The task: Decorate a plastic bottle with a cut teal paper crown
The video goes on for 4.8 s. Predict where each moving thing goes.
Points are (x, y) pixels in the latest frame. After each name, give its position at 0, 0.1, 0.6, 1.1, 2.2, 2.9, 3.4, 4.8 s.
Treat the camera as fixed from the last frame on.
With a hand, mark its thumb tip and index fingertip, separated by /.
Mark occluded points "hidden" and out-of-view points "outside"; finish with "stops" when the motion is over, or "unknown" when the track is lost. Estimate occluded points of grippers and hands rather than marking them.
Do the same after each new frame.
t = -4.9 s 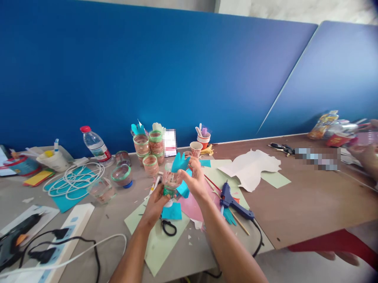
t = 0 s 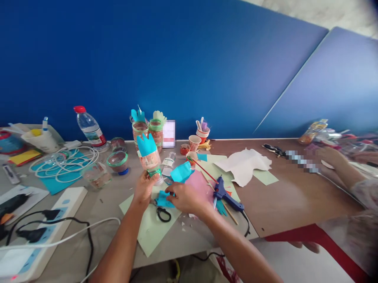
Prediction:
cut plastic bottle with teal paper crown: (151, 159) (148, 159) (150, 157) (150, 158) (147, 156) (145, 158) (153, 160) (158, 162)
small teal paper square: (165, 200) (165, 199) (172, 184) (173, 184) (167, 191) stops
folded teal paper piece: (182, 172) (182, 172) (182, 172) (182, 172) (182, 172) (189, 168) (191, 174) (192, 173)
left hand: (159, 173)/(156, 169) (157, 172)/(154, 169) (159, 173)/(157, 169) (158, 173)/(156, 168) (157, 172)/(155, 169) (154, 171)/(146, 166) (160, 174)/(154, 169) (164, 177)/(155, 168)
right hand: (168, 198)/(164, 193) (164, 207)/(162, 193) (174, 184)/(175, 190) (175, 181)/(173, 172) (176, 183)/(170, 181) (171, 192)/(169, 184) (180, 177)/(178, 176) (181, 195)/(182, 192)

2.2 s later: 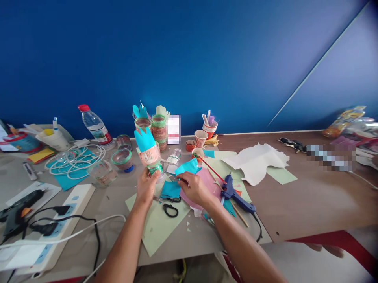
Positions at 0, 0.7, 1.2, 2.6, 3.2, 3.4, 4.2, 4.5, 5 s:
cut plastic bottle with teal paper crown: (149, 154) (148, 155) (156, 157) (161, 160) (155, 162) (151, 159) (158, 159) (156, 158) (136, 164)
folded teal paper piece: (188, 167) (192, 167) (195, 173) (198, 171) stops
small white paper scrap: hidden hidden hidden (188, 199) (183, 190) stops
left hand: (160, 170)/(158, 167) (158, 169)/(149, 164) (163, 172)/(158, 166) (167, 176)/(159, 165) (162, 175)/(156, 164) (159, 174)/(147, 161) (164, 174)/(145, 162) (162, 174)/(142, 162) (146, 171)/(128, 162)
right hand: (180, 181)/(174, 179) (176, 190)/(173, 182) (185, 175)/(182, 174) (186, 194)/(187, 191) (180, 186)/(181, 181) stops

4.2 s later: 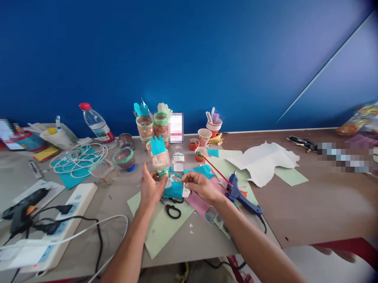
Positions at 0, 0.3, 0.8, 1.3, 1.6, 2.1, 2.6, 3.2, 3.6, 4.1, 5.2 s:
cut plastic bottle with teal paper crown: (160, 158) (157, 158) (138, 163) stops
small white paper scrap: (186, 192) (185, 193) (185, 193) (185, 194) (185, 193) (186, 185) (184, 186) (184, 185) (188, 182) (185, 187) (162, 175)
left hand: (166, 174)/(146, 162) (164, 174)/(143, 162) (148, 171)/(130, 161) (145, 174)/(134, 166) (136, 173)/(122, 170) (175, 179)/(175, 180) (181, 184)/(182, 183) (182, 185)/(185, 188) (177, 182)/(177, 193) (183, 185)/(181, 183) (162, 171)/(159, 171)
right hand: (184, 186)/(183, 183) (183, 187)/(183, 183) (184, 188)/(182, 184) (184, 188)/(183, 185) (183, 188)/(183, 184) (186, 180)/(186, 176) (184, 180)/(184, 176) (184, 181)/(185, 177) (188, 176)/(188, 172) (185, 182)/(185, 174) (172, 212)/(176, 212)

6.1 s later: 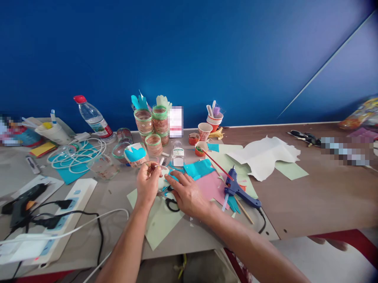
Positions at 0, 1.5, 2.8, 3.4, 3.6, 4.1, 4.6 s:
small teal paper square: (172, 178) (187, 172) stops
small white paper scrap: (164, 170) (162, 170) (161, 166) (167, 169) (169, 170) (173, 172) (174, 171)
black-handled scissors: (170, 201) (174, 195) (196, 171) (186, 174) (185, 174) (185, 174) (184, 177)
left hand: (160, 166)/(157, 166) (161, 167)/(159, 167) (160, 164)/(157, 167) (167, 169)/(167, 169) (170, 168)/(168, 171) (174, 171)/(171, 176) (172, 171)/(171, 176)
right hand: (176, 189)/(166, 176) (177, 197)/(174, 193) (193, 175)/(191, 163) (182, 185)/(180, 174) (181, 182)/(181, 173) (182, 181)/(180, 173) (181, 183)/(178, 175)

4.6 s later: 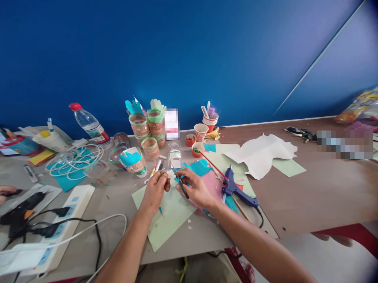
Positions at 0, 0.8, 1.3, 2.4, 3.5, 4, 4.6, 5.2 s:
black-handled scissors: (180, 180) (173, 186) (174, 185) (173, 189) (173, 191) (175, 191) (187, 174) (184, 178)
left hand: (169, 174)/(168, 179) (166, 171)/(164, 177) (167, 171)/(166, 176) (168, 172)/(166, 179) (167, 173)/(165, 180) (166, 173)/(164, 177) (172, 177)/(172, 177) (177, 181)/(177, 175)
right hand: (178, 186)/(175, 178) (175, 195)/(171, 187) (172, 192)/(173, 185) (171, 194)/(169, 189) (169, 196)/(170, 193) (170, 193)/(172, 189) (182, 178)/(184, 169) (183, 184)/(181, 174)

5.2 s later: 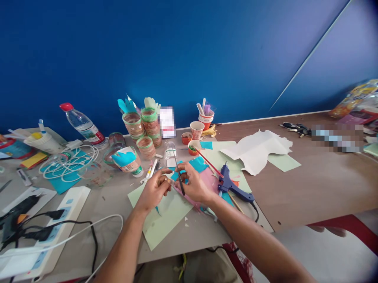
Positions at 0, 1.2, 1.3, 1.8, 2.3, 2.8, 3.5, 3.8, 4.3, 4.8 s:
small white paper scrap: (168, 177) (171, 180) (174, 182) (175, 182) (173, 181) (164, 174) (171, 180) (171, 178) (172, 175) (158, 171)
black-handled scissors: (180, 176) (181, 174) (182, 173) (185, 170) (180, 172) (177, 172) (180, 173) (182, 172) (182, 171) (174, 178)
left hand: (172, 180)/(172, 174) (172, 178)/(170, 178) (174, 180)/(173, 180) (175, 182)/(174, 176) (173, 180)/(172, 177) (163, 171)/(161, 171) (174, 180)/(170, 170) (172, 178)/(169, 171) (175, 178)/(172, 181) (161, 171)/(157, 177)
right hand: (178, 182)/(176, 172) (175, 180)/(178, 171) (176, 178)/(179, 169) (181, 175)/(182, 166) (175, 178)/(175, 171) (173, 179)/(169, 174) (178, 178)/(180, 167) (177, 177)/(184, 167) (180, 176)/(187, 168) (176, 189)/(172, 175)

